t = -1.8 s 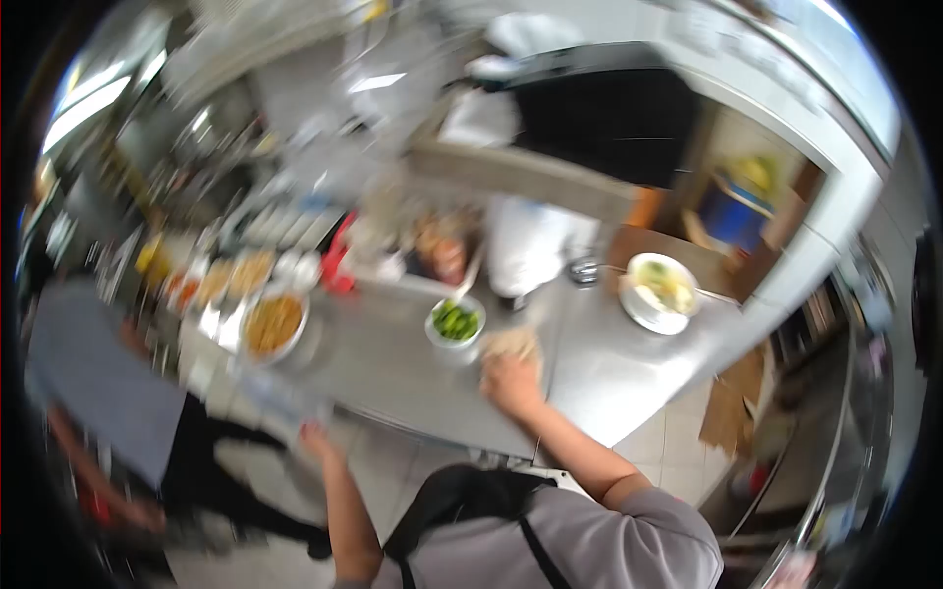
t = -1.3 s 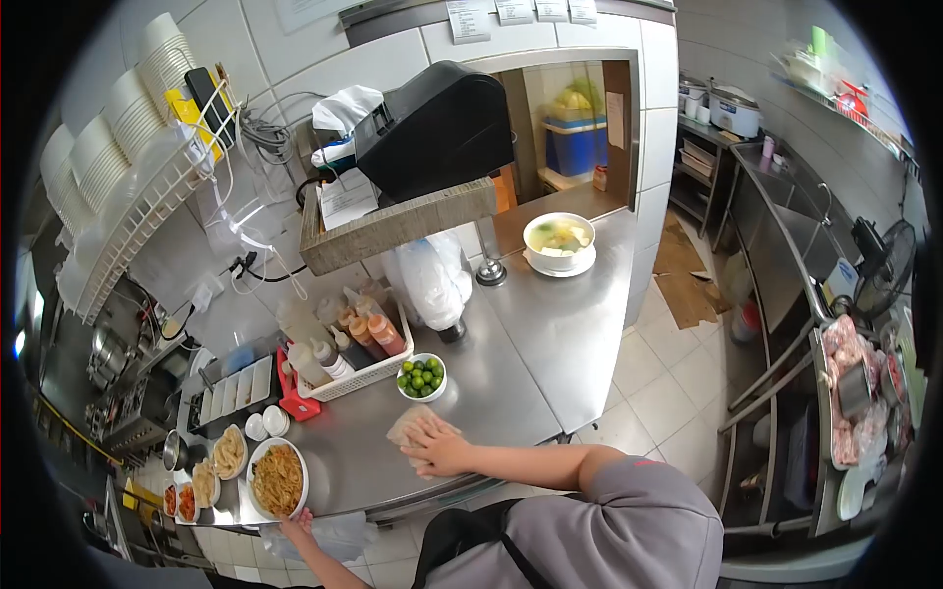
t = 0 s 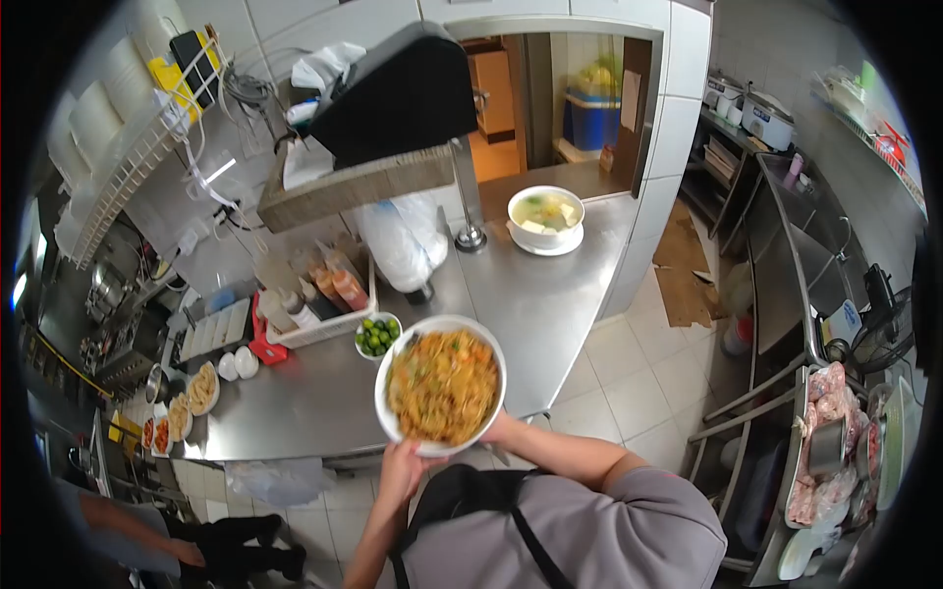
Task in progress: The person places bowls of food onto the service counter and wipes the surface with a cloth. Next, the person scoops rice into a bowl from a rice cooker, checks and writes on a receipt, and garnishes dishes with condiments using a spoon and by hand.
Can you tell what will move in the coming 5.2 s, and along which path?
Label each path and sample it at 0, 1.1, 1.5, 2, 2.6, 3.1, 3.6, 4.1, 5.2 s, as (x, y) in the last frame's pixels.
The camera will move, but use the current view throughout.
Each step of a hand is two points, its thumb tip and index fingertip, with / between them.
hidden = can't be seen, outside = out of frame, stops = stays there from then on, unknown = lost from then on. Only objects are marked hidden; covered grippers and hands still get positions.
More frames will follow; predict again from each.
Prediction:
beige wiping cloth: hidden (404, 383) (316, 397) (312, 404) (303, 397) (268, 437) (310, 421) stops
white plate of fried noodles: (441, 386) (527, 299) stops
square white bowl of orange glazed meat: (162, 436) (162, 436) (162, 436) (162, 435) (151, 461) (241, 396) (233, 418) stops
left hand: (415, 442)/(420, 422) (194, 422)/(200, 413) (158, 464)/(163, 464) (154, 449)/(161, 453) (150, 481)/(156, 486) (222, 418)/(230, 422) (221, 435)/(227, 441) (213, 428)/(220, 432) (212, 424)/(223, 427)
right hand: (466, 381)/(438, 385) (404, 363)/(389, 357) (298, 395)/(300, 389) (298, 416)/(286, 407) (276, 399)/(277, 390) (249, 393)/(238, 400) (205, 339)/(213, 336) (225, 322)/(228, 318) (215, 397)/(206, 390)

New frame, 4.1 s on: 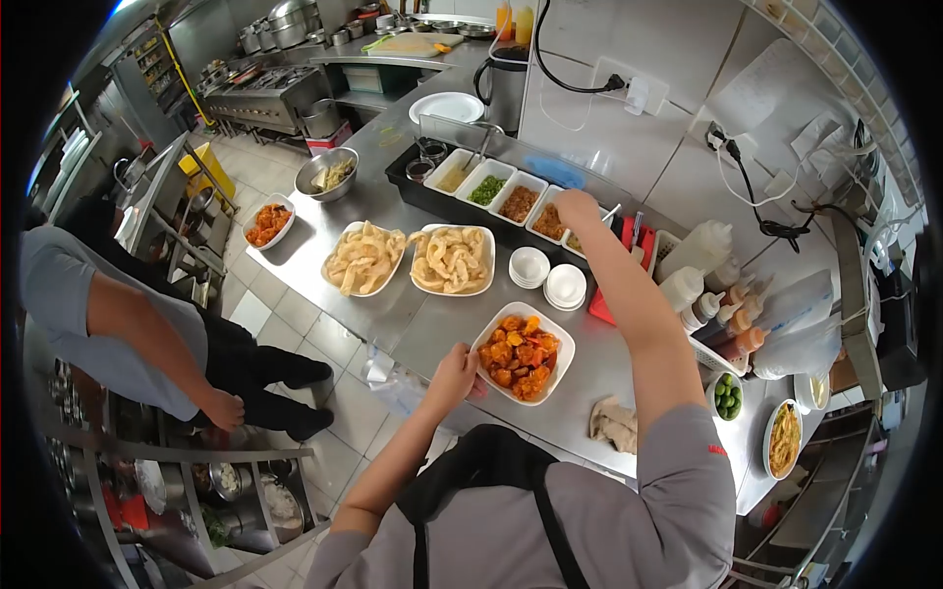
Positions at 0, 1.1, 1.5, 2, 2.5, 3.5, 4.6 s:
square white bowl of orange glazed meat: (520, 355) (522, 352) (520, 356) (612, 405) (739, 484) (829, 408) (832, 373)
metal condiment spoon: hidden (545, 321) (570, 216) hidden hidden hidden hidden
left hand: (476, 352)/(476, 358) (477, 346)/(485, 354) (473, 353)/(476, 363) (559, 391)/(561, 397) (723, 482)/(722, 484) (829, 412)/(825, 417) (826, 388)/(817, 386)
right hand: (565, 212)/(568, 210) (578, 356)/(570, 334) (596, 241)/(592, 234) (699, 363)/(700, 354) (723, 585)/(719, 581) (717, 572)/(712, 578) (807, 475)/(804, 478)

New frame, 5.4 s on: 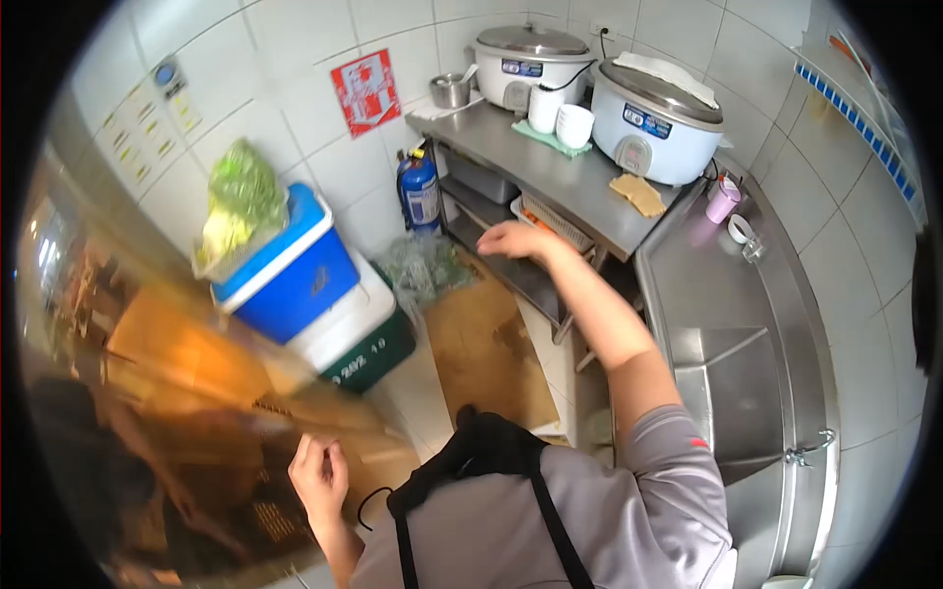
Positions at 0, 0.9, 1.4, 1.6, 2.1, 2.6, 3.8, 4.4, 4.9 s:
small white rice bowl: (547, 91) (536, 53) (456, 39) (440, 37) (448, 36) (410, 50) (401, 41) (460, 4) (466, 1)
steel rice cooker lid: (532, 41) (532, 41) (527, 42) (532, 44) (619, 30) (666, 87) (659, 75) stops
white plastic rice paddle: hidden (447, 86) (447, 86) (447, 86) (447, 86) (447, 86) (449, 56) (538, 51) (513, 55)
left hand: (332, 445)/(333, 445) (509, 80)/(516, 86) (457, 87)/(452, 77) (432, 77)/(428, 78) (413, 63)/(432, 67) (371, 78)/(387, 77) (391, 69)/(381, 74) (475, 19)/(456, 24) (475, 19)/(457, 23)
right hand: (480, 251)/(479, 247) (549, 69)/(545, 74) (532, 23)/(535, 23) (534, 25)/(539, 24) (639, 10)/(643, 14) (692, 79)/(694, 75) (460, 55)/(457, 45) (540, 41)/(543, 43) (518, 43)/(516, 43)

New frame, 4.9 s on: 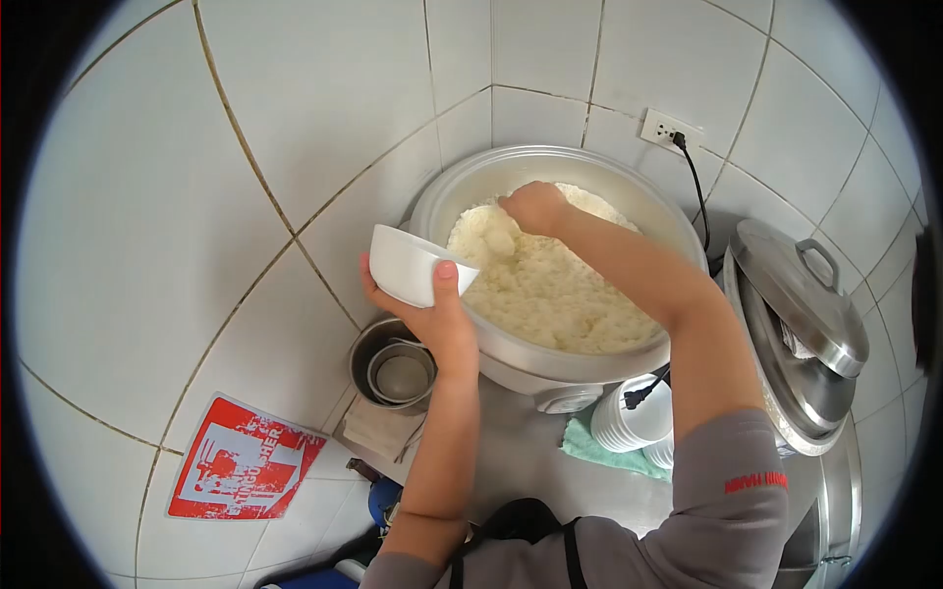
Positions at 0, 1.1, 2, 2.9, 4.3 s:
small white rice bowl: (417, 267) (441, 263) (524, 225) (457, 235) (525, 224)
white plastic rice paddle: (498, 224) (558, 311) (545, 194) (542, 299) (561, 175)
left hand: (442, 259)/(368, 257) (437, 290)/(386, 249) (458, 196)/(521, 192) (420, 253)/(424, 215) (465, 190)/(539, 199)
right hand: (521, 212)/(513, 206) (589, 327)/(594, 320) (609, 225)/(607, 211) (561, 316)/(558, 307) (647, 219)/(618, 182)

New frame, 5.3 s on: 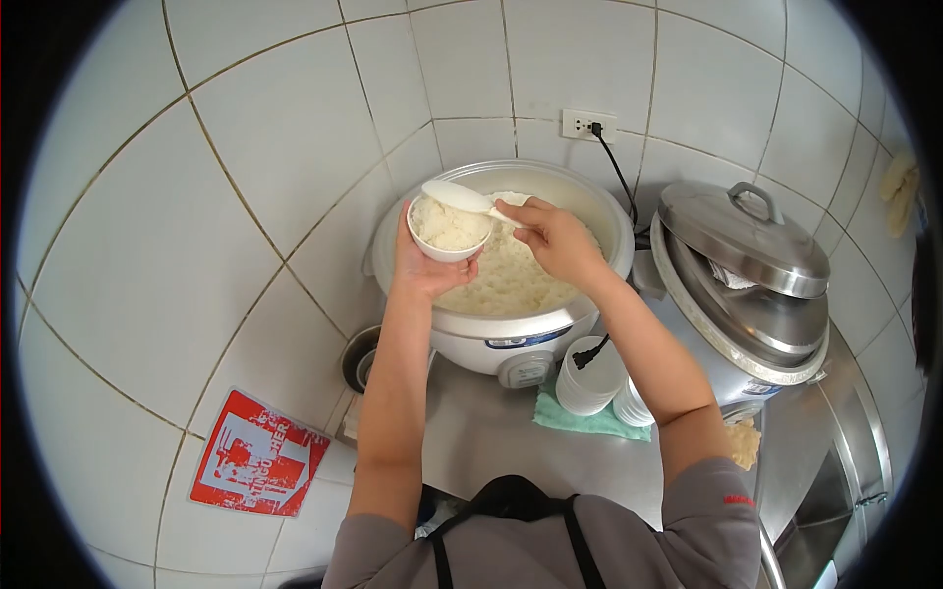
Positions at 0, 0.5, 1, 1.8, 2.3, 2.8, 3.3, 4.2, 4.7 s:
small white rice bowl: (449, 224) (447, 223) (380, 299) (284, 446) (281, 452) (293, 471) (304, 463) (682, 551) hidden
steel rice cooker lid: (743, 233) (743, 233) (743, 233) (743, 233) (725, 200) (492, 233) (504, 231) (504, 231) hidden
white plastic rice paddle: (466, 200) (487, 173) (376, 260) (395, 367) (395, 367) (395, 367) (395, 367) hidden hidden
left hand: (406, 205)/(461, 207) (386, 218)/(450, 205) (327, 290)/(392, 268) (248, 464)/(283, 421) (241, 469)/(278, 426) (252, 481)/(297, 442) (266, 470)/(318, 435) (670, 545)/(719, 530) unknown
right hand: (520, 234)/(501, 205) (519, 236)/(510, 199) (470, 309)/(423, 280) (718, 176)/(720, 168) (761, 147)/(749, 127) (509, 186)/(489, 165) (516, 241)/(514, 207) (741, 442)/(725, 436) unknown

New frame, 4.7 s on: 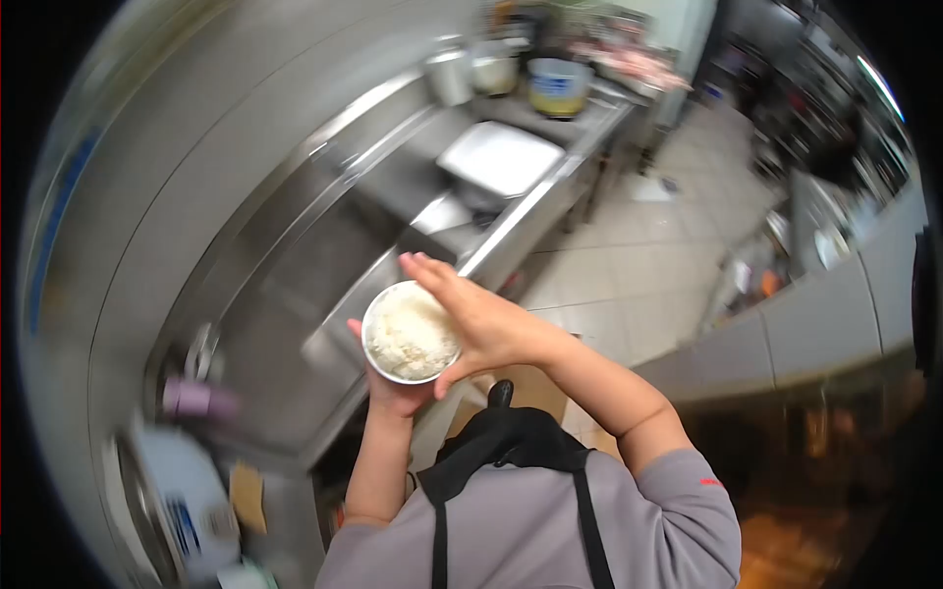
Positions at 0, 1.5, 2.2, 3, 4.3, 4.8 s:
small white rice bowl: (411, 333) (827, 266) stops
left hand: (348, 323)/(415, 294) (740, 118)/(743, 137) (800, 151)/(797, 160) (825, 159)/(822, 167) (810, 191)/(818, 199) (811, 187)/(819, 196)
right hand: (444, 396)/(409, 258) (819, 249)/(845, 268) unknown

